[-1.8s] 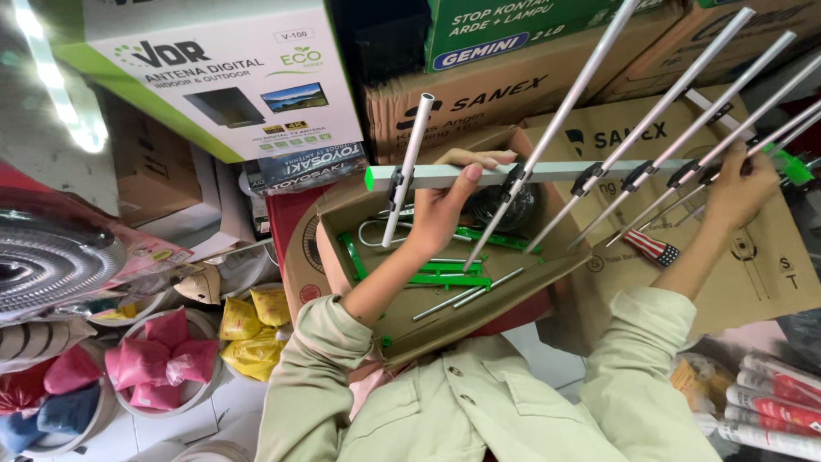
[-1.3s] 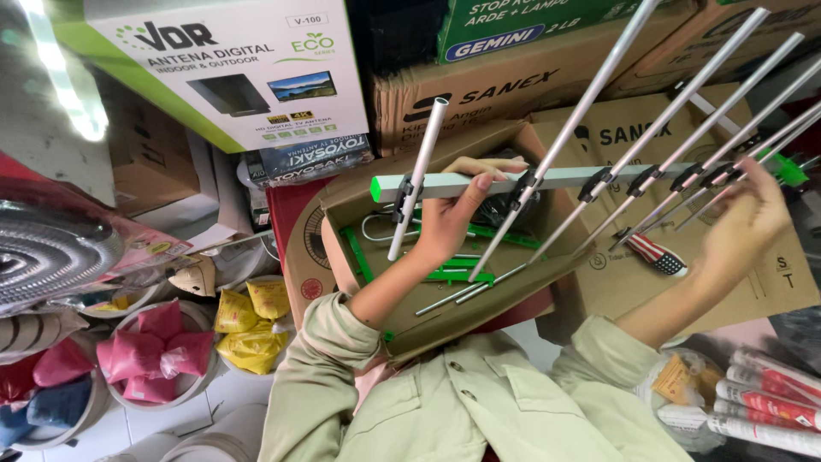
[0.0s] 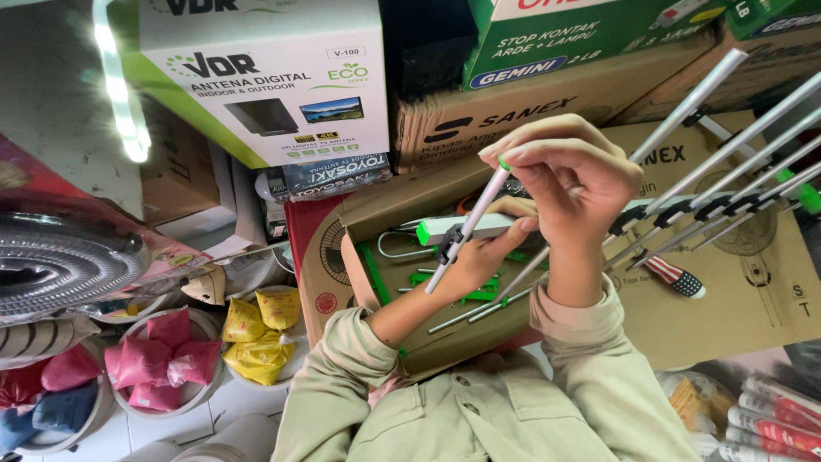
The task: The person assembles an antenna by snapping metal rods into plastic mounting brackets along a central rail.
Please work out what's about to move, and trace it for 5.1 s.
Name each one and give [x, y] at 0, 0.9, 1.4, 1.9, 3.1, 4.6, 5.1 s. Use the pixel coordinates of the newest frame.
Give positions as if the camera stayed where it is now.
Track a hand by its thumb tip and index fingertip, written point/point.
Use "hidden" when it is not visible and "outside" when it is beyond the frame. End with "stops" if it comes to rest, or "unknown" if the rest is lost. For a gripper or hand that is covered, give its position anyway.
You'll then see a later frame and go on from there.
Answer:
silver antenna with metal rods: [629, 213] [612, 221] [605, 229] [597, 225] [602, 225] [616, 226] [618, 225]
green plastic end cap: [503, 163] [511, 143] hidden hidden hidden hidden hidden
left hand: [530, 224]/[536, 219] [534, 227]/[540, 233] [534, 228]/[538, 237] [541, 233]/[544, 240] stops
right hand: [511, 153]/[515, 149] [489, 330]/[483, 326] [463, 292]/[460, 289] [450, 313]/[447, 307] [440, 331]/[438, 326] [545, 279]/[560, 276] [486, 320]/[496, 333]

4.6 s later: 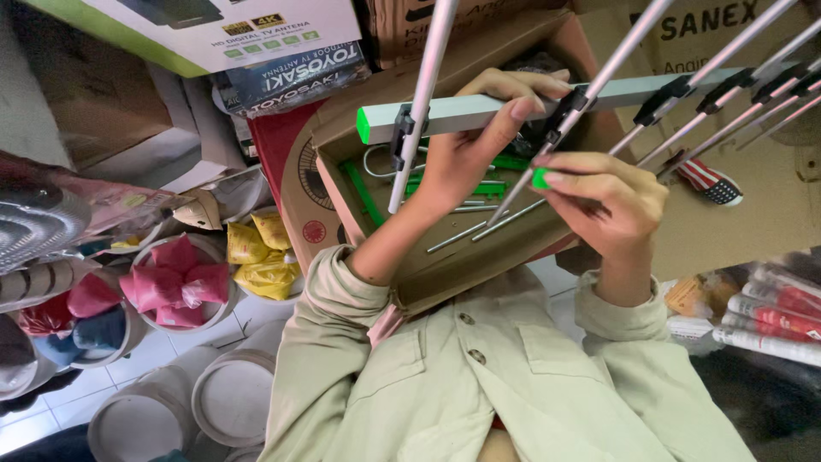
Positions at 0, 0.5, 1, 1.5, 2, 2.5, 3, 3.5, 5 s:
silver antenna with metal rods: [635, 92] [638, 91] [617, 80] [625, 83] [629, 83] [647, 89] [621, 84] [625, 80] [613, 82]
green plastic end cap: [540, 177] hidden hidden hidden hidden hidden [405, 210] [411, 227] [400, 208]
left hand: [524, 106]/[535, 110] [530, 109]/[539, 118] [533, 103]/[534, 113] [538, 103]/[536, 114] [525, 99]/[531, 106] [515, 91]/[532, 89] [512, 89]/[528, 84] [516, 126]/[536, 62] [409, 155]/[424, 91]
right hand: [534, 180]/[553, 173] [474, 231]/[486, 244] [488, 156]/[493, 157] [489, 150]/[493, 150] [476, 203]/[479, 199] [476, 293]/[469, 282] [405, 219]/[409, 215] [411, 235]/[433, 226] [409, 216]/[447, 210]

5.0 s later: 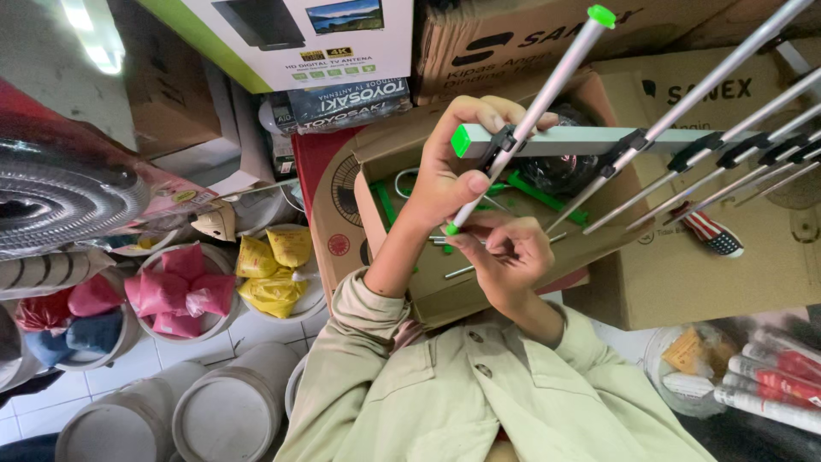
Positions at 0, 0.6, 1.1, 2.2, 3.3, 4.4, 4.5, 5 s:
silver antenna with metal rods: [667, 141] [670, 142] [664, 150] [671, 147] [696, 139] [718, 162] [711, 161] [719, 156]
green plastic end cap: [602, 15] [612, 21] [624, 42] hidden [561, 54] [424, 133] [413, 133] [385, 116]
green plastic end cap: hidden hidden hidden hidden hidden [767, 70] [720, 62] [603, 87]
left hand: [485, 182]/[498, 131] [503, 200]/[503, 140] [504, 209]/[507, 147] [497, 197]/[509, 139] [482, 186]/[486, 137] [439, 203]/[411, 179] [431, 202]/[403, 178] [402, 201]/[371, 174]
right hand: [459, 237]/[494, 236] [467, 237]/[502, 235] [470, 242]/[497, 228] [563, 302]/[545, 287] [507, 215]/[508, 218] [761, 65]/[751, 54] [711, 56]/[705, 46] [595, 92]/[600, 83]

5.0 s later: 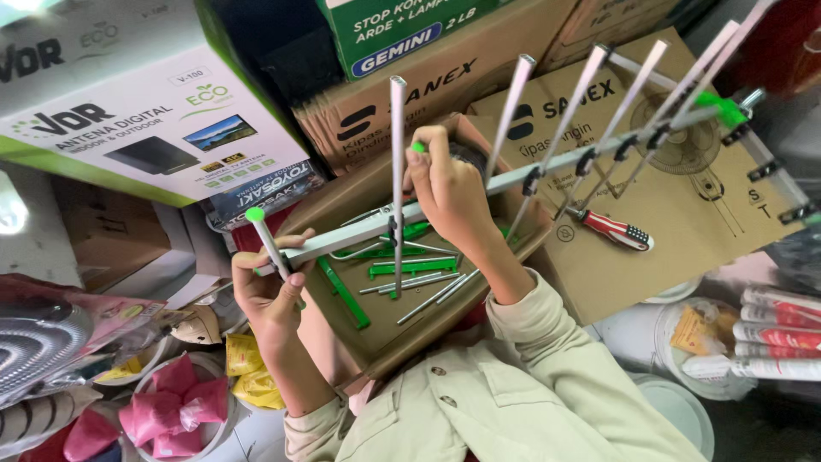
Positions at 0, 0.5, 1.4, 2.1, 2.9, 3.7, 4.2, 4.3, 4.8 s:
silver antenna with metal rods: [526, 173] [525, 175] [535, 154] [548, 159] [541, 155] [540, 149] [529, 144] [534, 146] [553, 149]
green plastic end cap: [255, 214] [252, 207] [229, 141] [279, 213] [281, 217] [276, 216] [229, 148] [220, 140] [235, 122]
green plastic end cap: hidden [305, 306] [286, 285] hidden hidden [291, 279] [289, 277] [288, 276] [313, 265]
green plastic end cap: [418, 148] [400, 166] [412, 124] [484, 34] [475, 77] [463, 89] outside outside outside
left hand: [301, 273]/[269, 258] [294, 259]/[255, 246] [422, 141]/[399, 121] [446, 181]/[426, 174] [444, 180]/[423, 186] [440, 176]/[417, 184] [417, 134]/[393, 146] [410, 130]/[392, 133] [409, 117]/[395, 124]
right hand: [413, 153]/[416, 145] [396, 174]/[401, 163] [413, 143]/[415, 117] [492, 51]/[494, 19] [486, 83]/[486, 60] [451, 117]/[481, 74] [674, 153]/[660, 145] [730, 164]/[709, 165] [684, 122]/[660, 112]

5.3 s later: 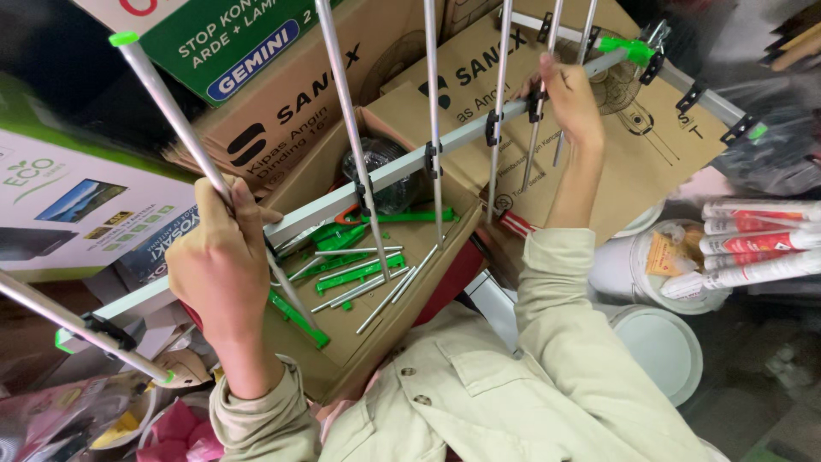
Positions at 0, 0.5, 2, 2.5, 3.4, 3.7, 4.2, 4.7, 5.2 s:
silver antenna with metal rods: [423, 158] [420, 160] [424, 157] [419, 157] [446, 128] stops
green plastic end cap: [168, 377] [168, 377] [163, 382] [168, 373] [132, 326] hidden hidden hidden [110, 401]
American flag pattern screwdriver: [516, 223] [516, 223] [516, 223] [516, 223] [516, 223] [516, 223] [516, 223] [495, 245] [576, 118]
left hand: [240, 179]/[235, 199] [240, 179]/[235, 195] [234, 169]/[235, 176] [237, 181]/[215, 172] [411, 170]/[380, 168] [405, 172]/[412, 178] [418, 179]/[424, 178] [418, 183]/[423, 183] [414, 177]/[422, 178]
right hand: [544, 56]/[527, 91] [607, 68]/[582, 73] [559, 121]/[550, 88] [559, 115]/[548, 90] [554, 108]/[531, 95] [560, 109]/[533, 91] [524, 248]/[513, 224] [494, 256]/[486, 257] [575, 130]/[571, 135]

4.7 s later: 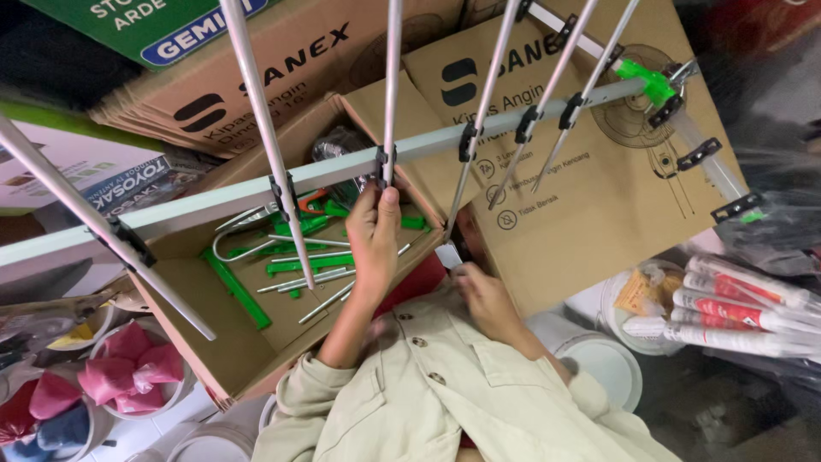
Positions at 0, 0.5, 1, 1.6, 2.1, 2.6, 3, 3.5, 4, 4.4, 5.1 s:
silver antenna with metal rods: [436, 141] [431, 136] [393, 147] [330, 189] [297, 212] [307, 221] [299, 220] [309, 216] [310, 215] [317, 212] [329, 211]
green plastic end cap: hidden hidden hidden outside outside [24, 202] outside outside [2, 205] outside outside
green plastic end cap: hidden outside [13, 354] [66, 375] [95, 355] [96, 340] [78, 344] [84, 336] [79, 328] [56, 340] [49, 352]
green plastic end cap: hidden hidden hidden hidden hidden hidden hidden hidden hidden [142, 60] [142, 83]
green plastic end cap: hidden hidden hidden hidden hidden hidden hidden hidden hidden [321, 278] [228, 62]
American flag pattern screwdriver: [458, 273] [587, 152] [552, 221] stops
left hand: [391, 191]/[398, 190] [388, 184]/[399, 185] [389, 185]/[402, 178] [252, 356]/[215, 315] [289, 199]/[273, 180] [296, 214]/[285, 197] [289, 209]/[277, 199] [308, 212]/[287, 193] [312, 217]/[289, 193] [292, 214]/[278, 209] [294, 218]/[279, 216]
right hand: [461, 277]/[454, 275] [583, 164]/[578, 168] [571, 167]/[574, 164] [336, 170]/[340, 155] [326, 197]/[347, 156] [346, 274]/[339, 260] [366, 234]/[364, 225] [365, 229]/[365, 223] [374, 253]/[377, 251] [325, 272]/[330, 267] [217, 57]/[241, 41]

